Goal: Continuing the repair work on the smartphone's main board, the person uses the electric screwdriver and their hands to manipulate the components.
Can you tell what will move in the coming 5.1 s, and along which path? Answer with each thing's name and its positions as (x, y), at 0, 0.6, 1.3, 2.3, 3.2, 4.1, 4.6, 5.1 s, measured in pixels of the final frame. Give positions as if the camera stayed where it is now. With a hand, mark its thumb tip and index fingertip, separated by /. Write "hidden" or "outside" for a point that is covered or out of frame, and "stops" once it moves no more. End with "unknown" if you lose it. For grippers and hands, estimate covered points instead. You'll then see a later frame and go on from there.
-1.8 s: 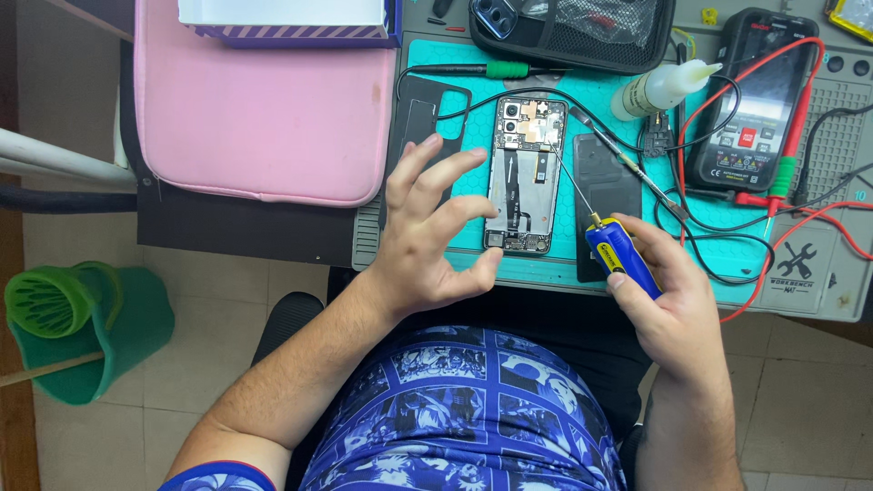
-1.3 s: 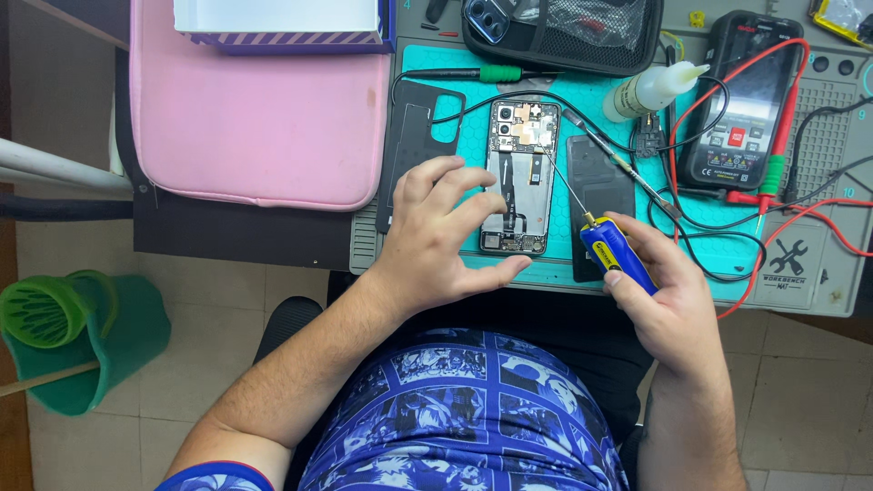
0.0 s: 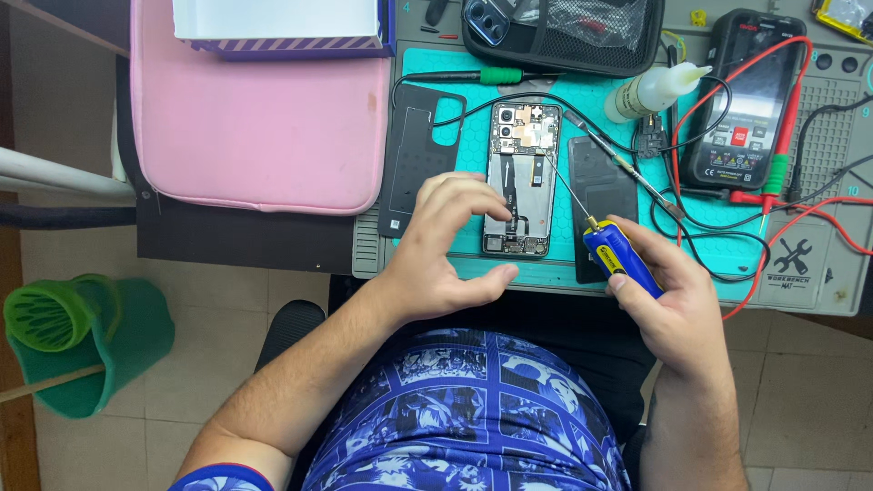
blue and yellow electric screwdriver: (619, 261) (635, 264) (645, 259) (645, 268) (647, 248) (636, 267) (629, 276) (632, 274)
phone back cover with stickers: (421, 162) (421, 162) (421, 162) (421, 162) (395, 155) (367, 140) (387, 143) (385, 144)
flat black phone inner cover plate: (603, 209) (608, 220) (602, 225) (610, 251) (600, 228) stops
left hand: (512, 268)/(505, 222) (528, 262)/(518, 208) (515, 261)/(505, 244) (458, 247)/(448, 204) (399, 223)/(385, 182) (360, 213)/(346, 175) (410, 267)/(409, 222) (480, 283)/(461, 275)
right hand: (613, 280)/(612, 223) (642, 278)/(627, 221) (640, 278)/(649, 217) (640, 286)/(646, 227) (640, 265)/(655, 208) (630, 288)/(638, 227) (624, 301)/(625, 236) (626, 297)/(632, 235)

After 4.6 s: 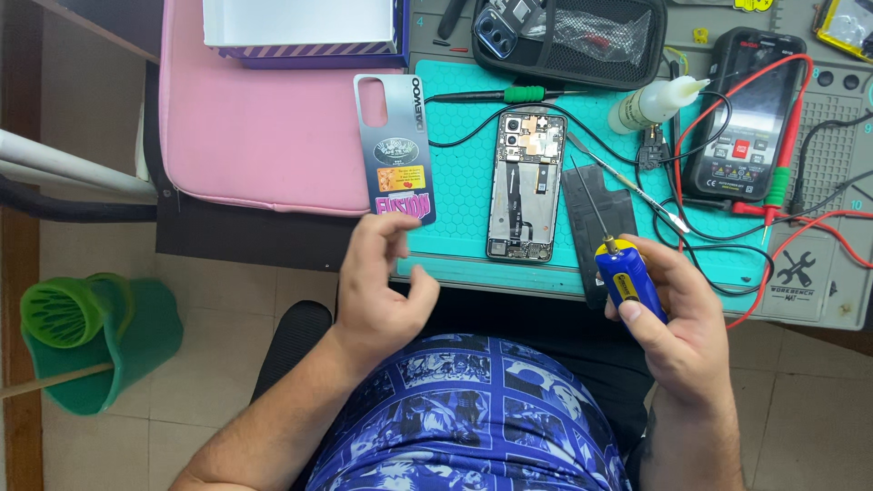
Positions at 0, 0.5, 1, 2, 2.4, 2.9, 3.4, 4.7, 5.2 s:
blue and yellow electric screwdriver: (629, 282) (632, 281) (625, 279) (641, 276) (635, 279) (604, 291) (594, 293) (597, 305) (598, 309)
left hand: (415, 269)/(415, 225) (482, 286)/(464, 278) (487, 272)/(469, 275) (494, 257)/(474, 255) (499, 258)/(480, 249) (499, 258)/(496, 227) (499, 258)/(494, 230) (496, 261)/(478, 187) (497, 260)/(478, 187)
right hand: (624, 306)/(625, 244) (626, 303)/(632, 242) (613, 301)/(627, 241) (624, 295)/(634, 243) (620, 300)/(629, 240) (594, 308)/(590, 252) (585, 310)/(579, 254) (589, 320)/(573, 266) (591, 324)/(574, 269)

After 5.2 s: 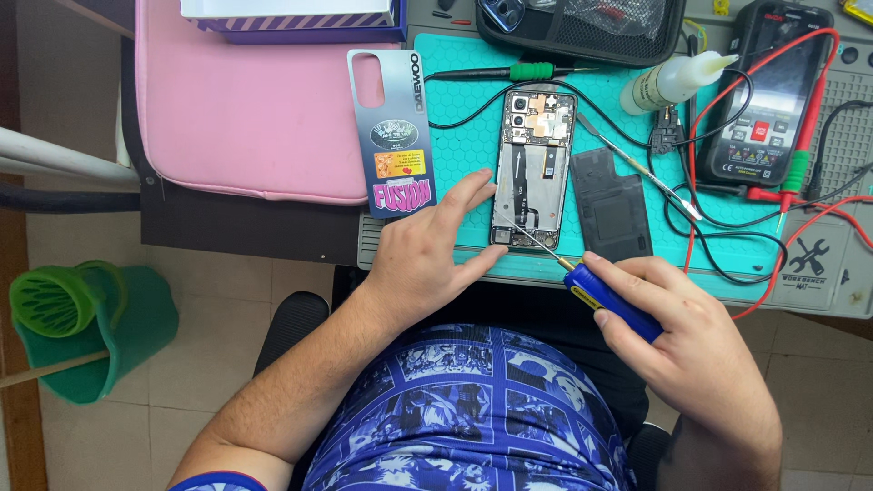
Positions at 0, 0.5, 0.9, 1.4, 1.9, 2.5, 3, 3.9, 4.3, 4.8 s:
left hand: (501, 249)/(483, 172) (499, 249)/(483, 174) (501, 249)/(485, 175) (499, 249)/(485, 177) (500, 248)/(487, 186) (501, 246)/(487, 193) stops

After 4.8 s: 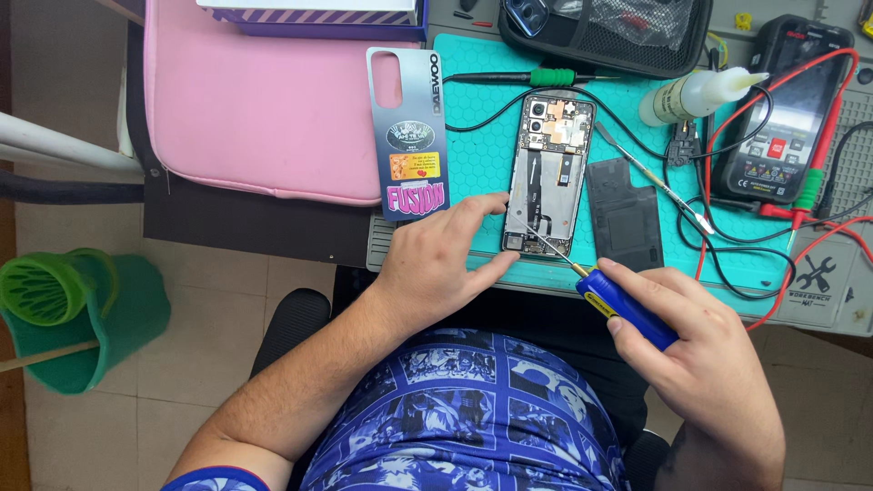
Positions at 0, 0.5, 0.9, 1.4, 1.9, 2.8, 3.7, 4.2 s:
blue and yellow electric screwdriver: (622, 307) (628, 307) (633, 318) (642, 344) (635, 342) (633, 345) (644, 338) (651, 349)
left hand: (512, 252)/(503, 198) (512, 252)/(501, 200) (513, 251)/(501, 200) (496, 266)/(498, 266) (491, 267)/(497, 268) (465, 255)/(466, 263) (503, 274)/(513, 269) (490, 272)/(490, 276)
right hand: (614, 325)/(600, 266) (618, 327)/(604, 267) (626, 335)/(608, 275) (636, 362)/(608, 303) (630, 363)/(602, 304) (631, 366)/(602, 308) (638, 359)/(611, 301) (647, 368)/(612, 313)

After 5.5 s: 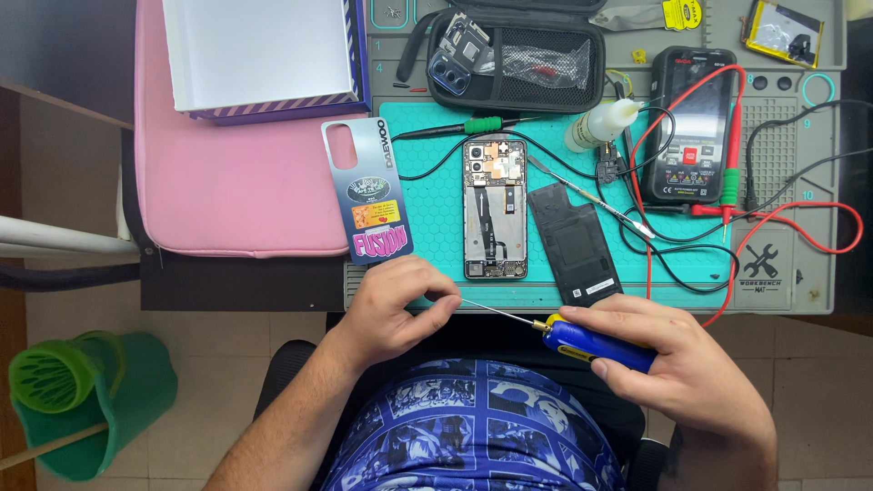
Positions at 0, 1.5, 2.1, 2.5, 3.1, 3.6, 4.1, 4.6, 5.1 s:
blue and yellow electric screwdriver: (595, 345) (598, 300) (602, 289) (602, 284) (602, 277) (601, 284) stops
left hand: (457, 297)/(453, 303) (458, 287)/(458, 257) (467, 284)/(463, 272) (467, 283)/(462, 272) (420, 288)/(441, 218) (335, 186)/(433, 186) (343, 194)/(428, 191) (345, 194)/(425, 188) (349, 198)/(408, 181)
right hand: (593, 364)/(559, 315) (591, 321)/(576, 269) (593, 309)/(588, 257) (595, 301)/(589, 251) (599, 291)/(591, 235) (607, 292)/(596, 229) (602, 293)/(591, 233) (604, 290)/(594, 230) (607, 295)/(599, 233)

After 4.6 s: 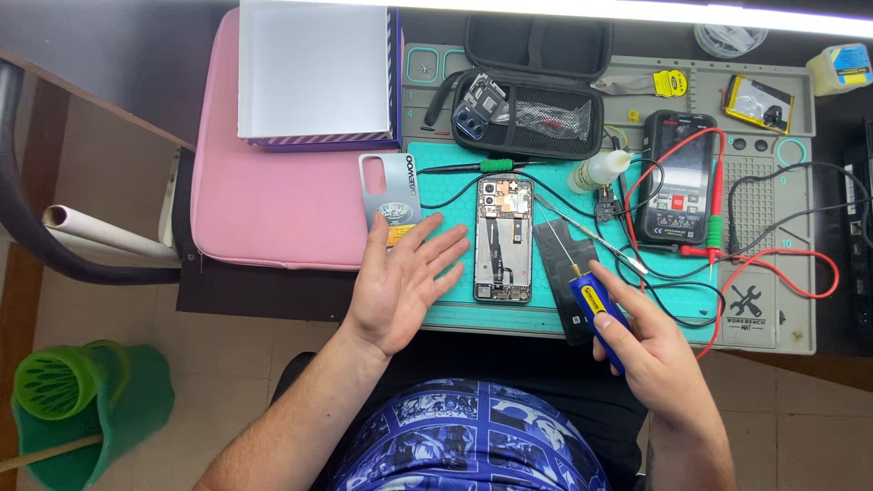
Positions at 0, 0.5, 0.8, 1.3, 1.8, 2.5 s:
left hand: (375, 217)/(443, 217) (378, 221)/(429, 210) (435, 278)/(423, 200) (445, 270)/(457, 246) (443, 269)/(466, 275) (414, 286)/(416, 210)
right hand: (601, 318)/(593, 264) (603, 322)/(597, 267) (599, 321)/(591, 267) (601, 323)/(592, 268) (596, 340)/(586, 288) (602, 327)/(601, 273)

